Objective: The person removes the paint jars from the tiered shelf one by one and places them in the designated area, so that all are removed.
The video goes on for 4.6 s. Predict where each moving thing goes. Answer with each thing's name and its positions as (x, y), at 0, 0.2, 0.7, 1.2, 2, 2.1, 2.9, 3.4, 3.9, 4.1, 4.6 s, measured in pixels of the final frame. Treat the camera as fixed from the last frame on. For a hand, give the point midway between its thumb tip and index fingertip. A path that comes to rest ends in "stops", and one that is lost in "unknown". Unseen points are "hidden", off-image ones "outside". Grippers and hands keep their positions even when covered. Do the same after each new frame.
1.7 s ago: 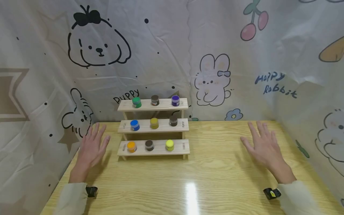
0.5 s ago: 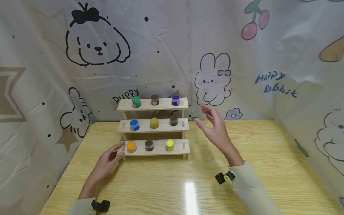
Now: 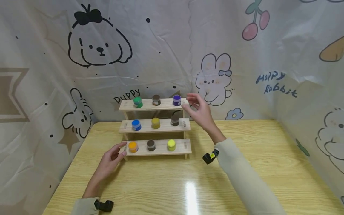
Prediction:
purple paint jar: (177, 100) (177, 100) (177, 100) (177, 100) (194, 105) (196, 107) (203, 120) (202, 126) stops
right hand: (184, 100) (183, 99) (179, 100) (177, 100) (194, 105) (195, 107) (202, 120) (202, 126) (202, 127) (202, 127) (205, 125)

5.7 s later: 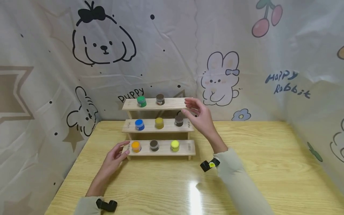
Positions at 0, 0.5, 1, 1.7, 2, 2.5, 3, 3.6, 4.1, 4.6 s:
brown paint jar: (160, 99) (160, 99) (160, 99) (161, 99) (164, 100) (176, 99) (195, 106) (213, 115) (219, 122) (221, 127)
right hand: (183, 105) (167, 97) (161, 96) (160, 97) (163, 98) (175, 98) (194, 105) (211, 115) (217, 120) (220, 125)

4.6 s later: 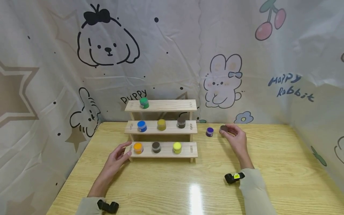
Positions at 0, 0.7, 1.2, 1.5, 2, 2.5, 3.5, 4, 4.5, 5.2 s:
green paint jar: (144, 103) (144, 103) (144, 103) (144, 103) (144, 103) (144, 103) (144, 103) (144, 103) (144, 102) (152, 103)
right hand: (222, 128) (222, 131) (223, 130) (225, 125) (216, 120) (201, 116) (158, 100) (148, 100) (143, 100) (152, 102)

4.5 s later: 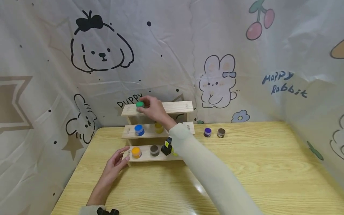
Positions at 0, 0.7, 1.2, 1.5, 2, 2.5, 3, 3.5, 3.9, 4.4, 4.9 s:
green paint jar: (140, 106) (148, 106) (166, 109) (176, 113) (196, 119) (214, 120) (228, 123) (236, 127) (238, 130) (236, 133) (235, 134)
right hand: (140, 104) (148, 105) (165, 108) (175, 113) (195, 118) (212, 120) (226, 121) (233, 125) (236, 129) stops

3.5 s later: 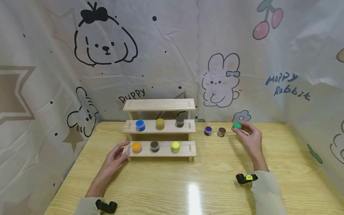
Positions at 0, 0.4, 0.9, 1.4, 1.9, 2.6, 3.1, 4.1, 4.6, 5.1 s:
right hand: (234, 125) (237, 128) (235, 131) (236, 130) (237, 122) (222, 119) (207, 123) (184, 122) (179, 120) (181, 119)

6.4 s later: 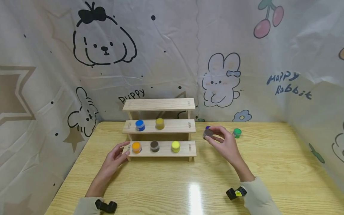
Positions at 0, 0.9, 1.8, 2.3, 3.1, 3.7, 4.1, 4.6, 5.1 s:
dark brown paint jar: (207, 134) (210, 142) stops
right hand: (206, 133) (209, 140) (208, 142) (210, 138) (193, 134) (172, 123) (163, 121) (160, 122) (161, 122)

